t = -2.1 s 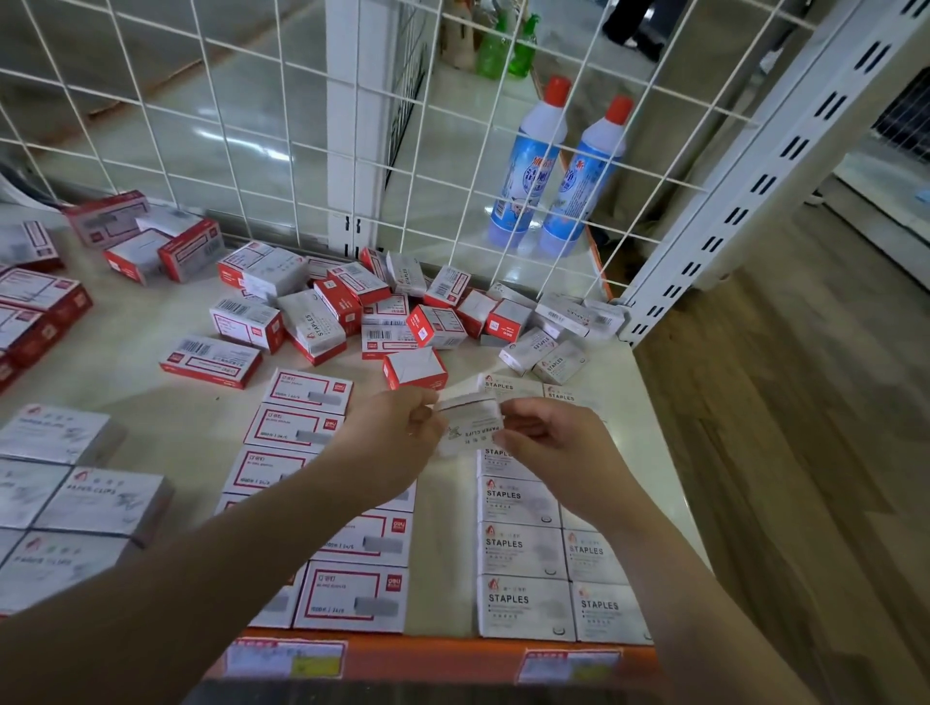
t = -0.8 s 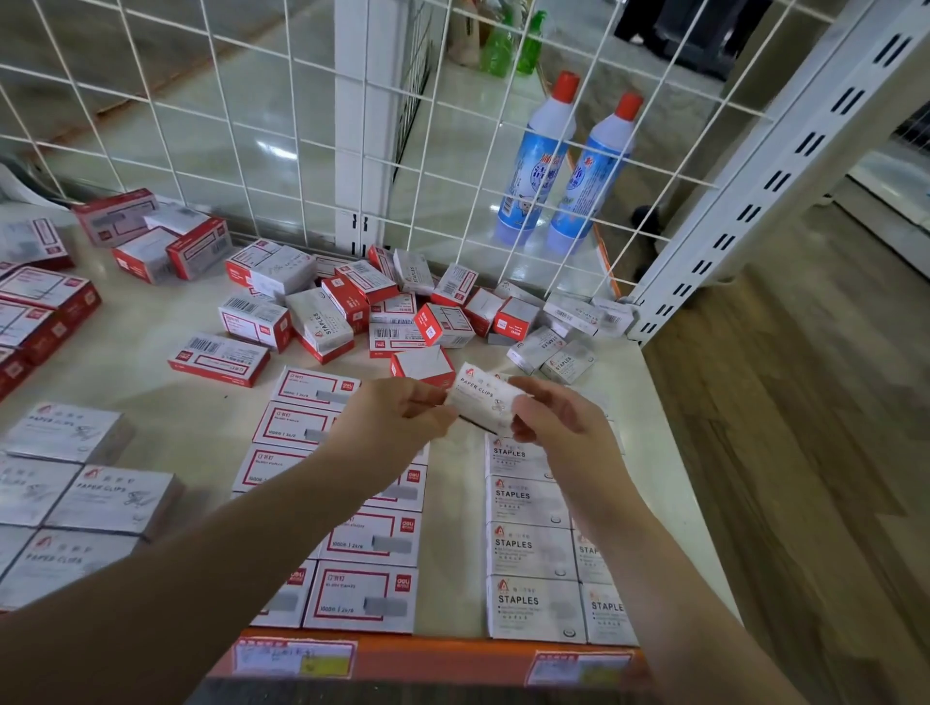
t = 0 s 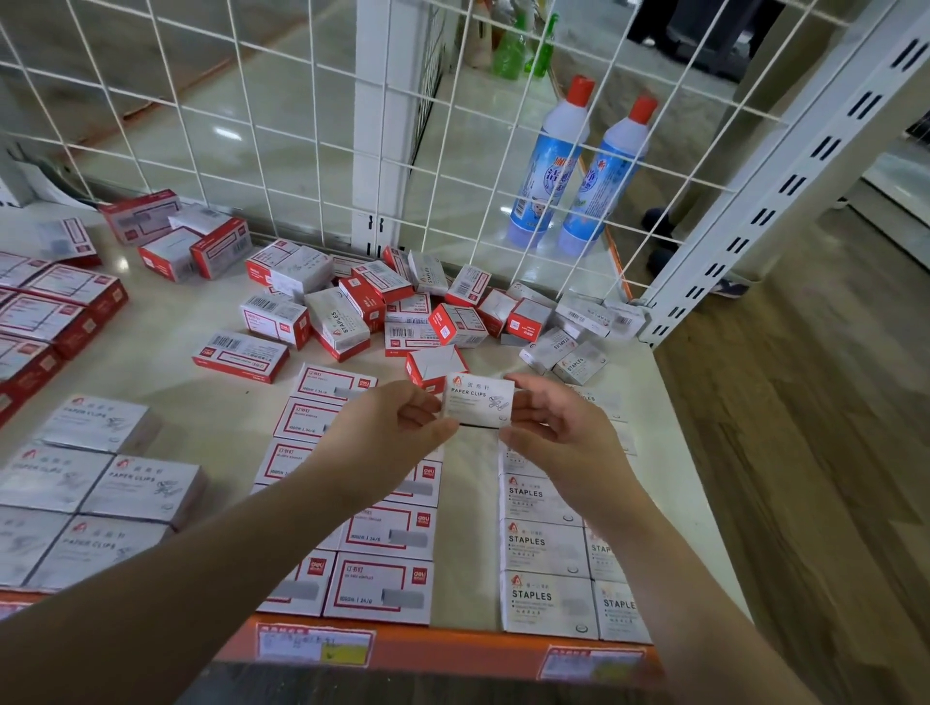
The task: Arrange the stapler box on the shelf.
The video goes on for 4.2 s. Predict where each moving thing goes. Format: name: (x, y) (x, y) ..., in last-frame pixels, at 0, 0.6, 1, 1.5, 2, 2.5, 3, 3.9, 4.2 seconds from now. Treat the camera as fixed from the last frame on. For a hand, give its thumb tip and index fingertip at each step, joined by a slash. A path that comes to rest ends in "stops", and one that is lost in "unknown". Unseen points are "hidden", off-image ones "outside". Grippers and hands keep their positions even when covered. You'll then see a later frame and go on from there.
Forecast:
white paper clips box: (478, 400) (302, 380) (201, 402) (180, 413) (148, 434) (144, 435) (174, 436) stops
left hand: (458, 415)/(447, 401) (236, 391)/(246, 361) (109, 421)/(133, 381) (125, 431)/(145, 398) (134, 431)/(152, 386) (130, 431)/(179, 392) (180, 411)/(213, 386) (385, 415)/(392, 392) (385, 412)/(394, 390)
right hand: (498, 431)/(494, 378) (335, 395)/(347, 363) (233, 410)/(247, 379) (216, 400)/(227, 364) (186, 428)/(179, 389) (187, 432)/(180, 388) (306, 393)/(291, 366) (449, 392)/(443, 361) (440, 378)/(444, 358)

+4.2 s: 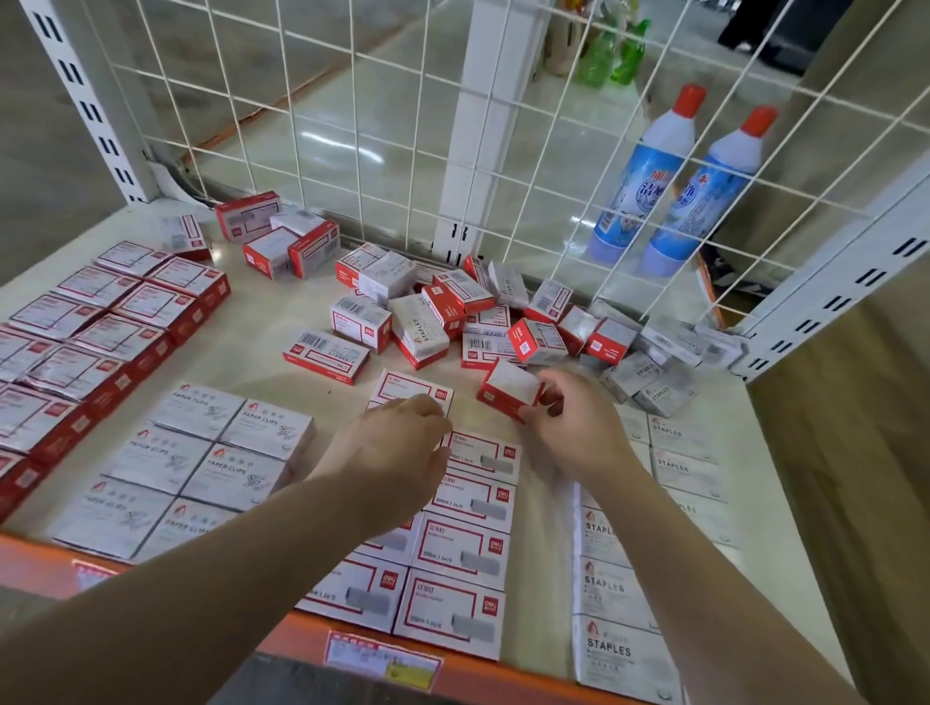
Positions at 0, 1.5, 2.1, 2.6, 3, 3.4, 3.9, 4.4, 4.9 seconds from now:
red and white paper clips box: (510, 390) (488, 443) (495, 430) (500, 450) (492, 409) (502, 411) (497, 417) (431, 377) (296, 337)
left hand: (463, 427)/(470, 404) (462, 412)/(468, 436) (462, 415)/(472, 410) (494, 419)/(499, 395) (460, 385)/(471, 399) (465, 420)/(466, 415) (461, 422)/(467, 411) (373, 384)/(377, 361) (174, 333)/(177, 286)
right hand: (516, 395)/(520, 374) (501, 468)/(495, 397) (525, 437)/(514, 435) (523, 437)/(514, 419) (487, 458)/(497, 403) (516, 444)/(518, 377) (520, 455)/(516, 396) (441, 412)/(443, 361) (307, 360)/(318, 309)

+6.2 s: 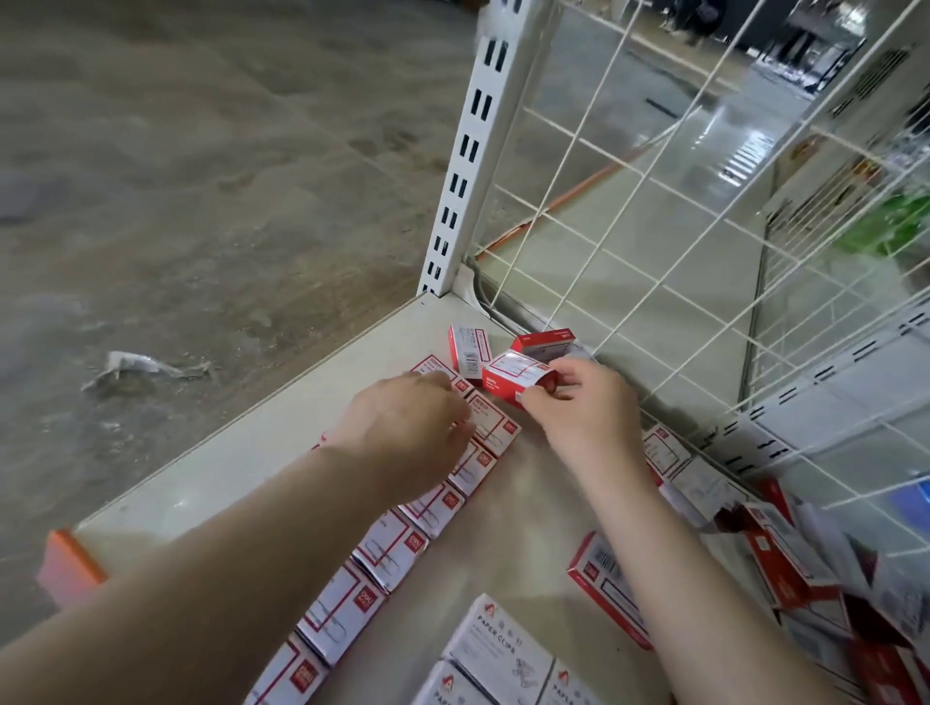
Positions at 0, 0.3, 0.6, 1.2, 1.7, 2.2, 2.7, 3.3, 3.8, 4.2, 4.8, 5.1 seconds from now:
red and white paper clips box: (519, 376) (510, 384) (489, 365) (469, 356) (465, 357) stops
flat red and white staples box: (469, 350) (469, 350) (469, 350) (469, 350) (469, 350) (469, 350) (469, 350) (441, 313) (445, 311) (454, 308) (567, 374) (672, 476)
left hand: (483, 403)/(478, 401) (482, 402)/(476, 403) (481, 409)/(479, 402) (480, 407)/(476, 404) (480, 407)/(476, 404) (480, 409)/(481, 399) (459, 401)/(464, 353) (419, 394)/(426, 391) (426, 400)/(433, 379) (435, 411)/(445, 379) (566, 510)/(565, 484) (665, 602)/(654, 551)
right hand: (524, 390)/(531, 389) (513, 400)/(520, 397) (502, 378)/(503, 375) (491, 356)/(488, 336) (482, 362)/(481, 338) (481, 362)/(474, 338) (503, 341)/(500, 323) (415, 317)/(441, 347) (427, 310)/(443, 331) (459, 301)/(485, 336) (618, 386)/(681, 443) (762, 528)/(774, 585)

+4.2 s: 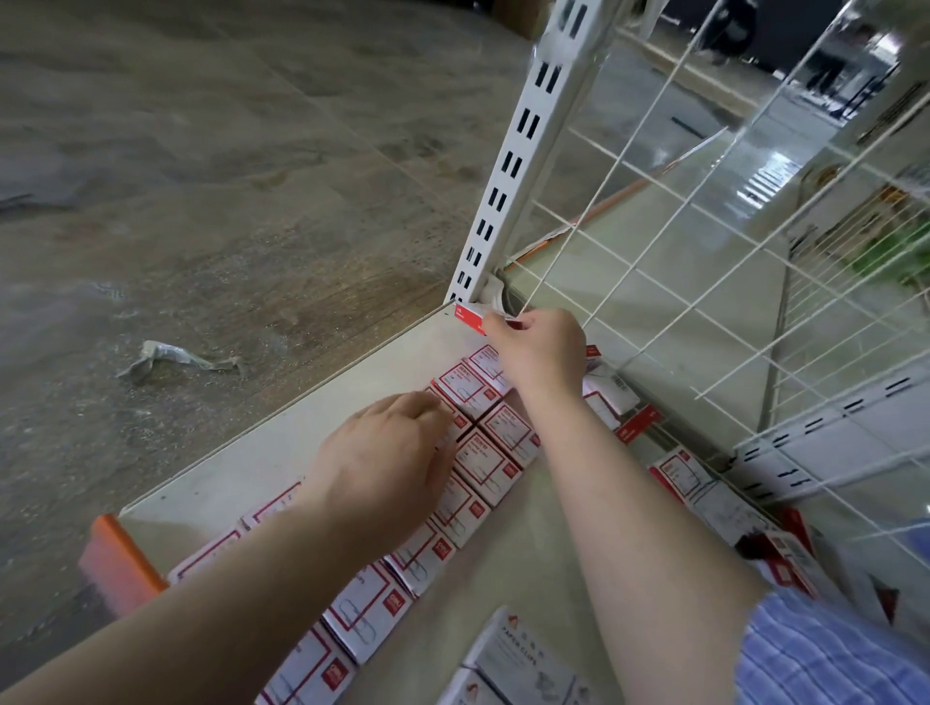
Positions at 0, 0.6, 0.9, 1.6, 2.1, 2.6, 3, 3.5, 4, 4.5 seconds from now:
flat red and white staples box: (480, 317) (640, 422) (798, 576) outside outside outside outside outside outside outside
left hand: (466, 419)/(474, 387) (594, 524)/(590, 498) (689, 622)/(677, 571) outside outside outside outside outside outside outside
right hand: (489, 311)/(514, 347) (648, 405)/(712, 465) (788, 555)/(799, 612) outside outside outside outside outside outside outside

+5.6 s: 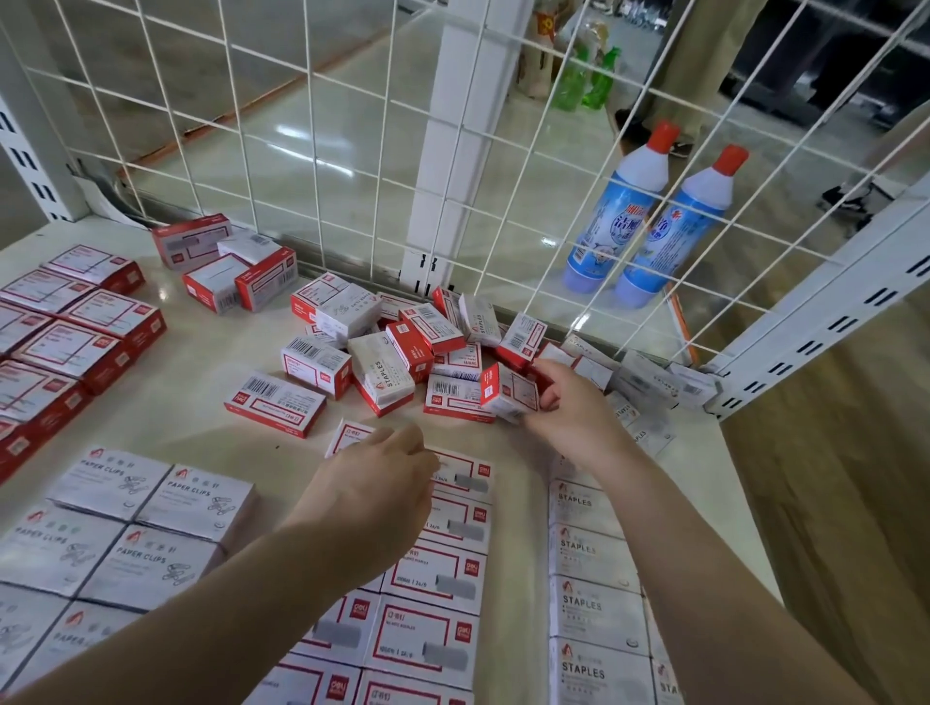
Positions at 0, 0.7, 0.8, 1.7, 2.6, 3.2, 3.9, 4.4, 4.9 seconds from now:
red and white paper clips box: (510, 392) (503, 450) (492, 457) (466, 513) (457, 452) (444, 470) (289, 414) (177, 299) (126, 265)
left hand: (451, 460)/(464, 441) (451, 451)/(444, 424) (462, 456)/(458, 433) (446, 485)/(453, 447) (424, 459)/(442, 450) (404, 458)/(425, 433) (217, 406)/(248, 375) (89, 331)/(85, 271) (89, 313)/(95, 259)
right hand: (517, 409)/(512, 366) (498, 478)/(515, 428) (488, 487)/(505, 430) (456, 481)/(441, 440) (473, 479)/(476, 406) (450, 506)/(461, 440) (317, 440)/(325, 402) (207, 318)/(219, 303) (148, 277)/(172, 277)

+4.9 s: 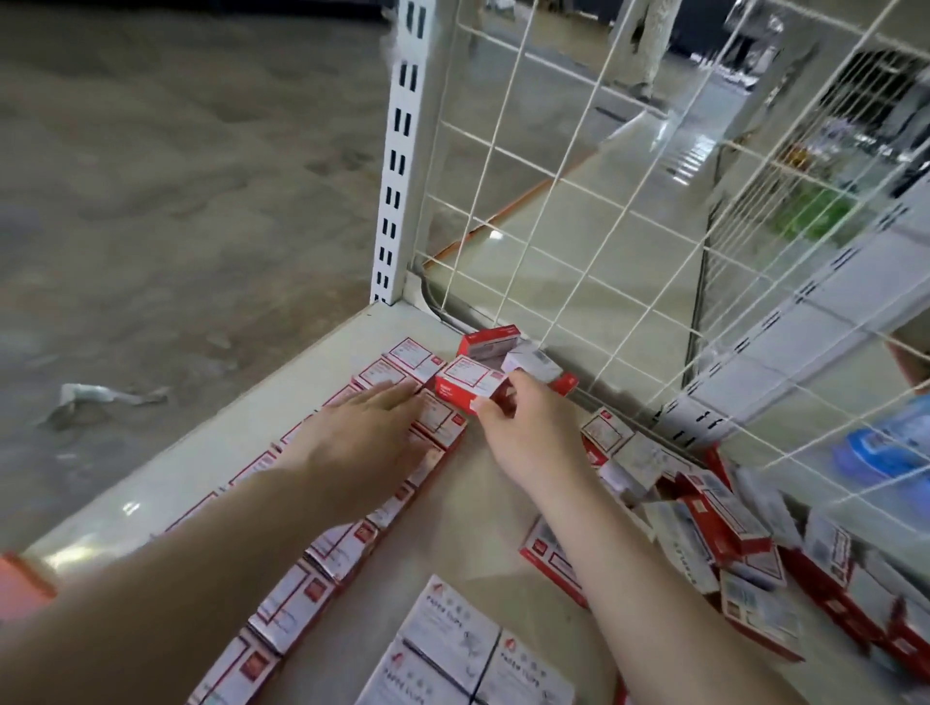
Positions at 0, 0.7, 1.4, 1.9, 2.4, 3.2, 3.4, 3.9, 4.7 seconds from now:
left hand: (433, 423)/(437, 366) (438, 419)/(438, 372) (436, 413)/(436, 386) (437, 410)/(439, 379) (416, 386)/(421, 363) (413, 368)/(423, 335) (410, 373)/(433, 339) (421, 365)/(431, 361) (420, 373)/(432, 340)
right hand: (475, 392)/(484, 390) (477, 405)/(496, 407) (482, 402)/(483, 411) (464, 400)/(468, 402) (467, 394)/(478, 373) (452, 401)/(466, 369) (451, 399)/(464, 366) (454, 399)/(462, 366) (450, 403)/(454, 369)

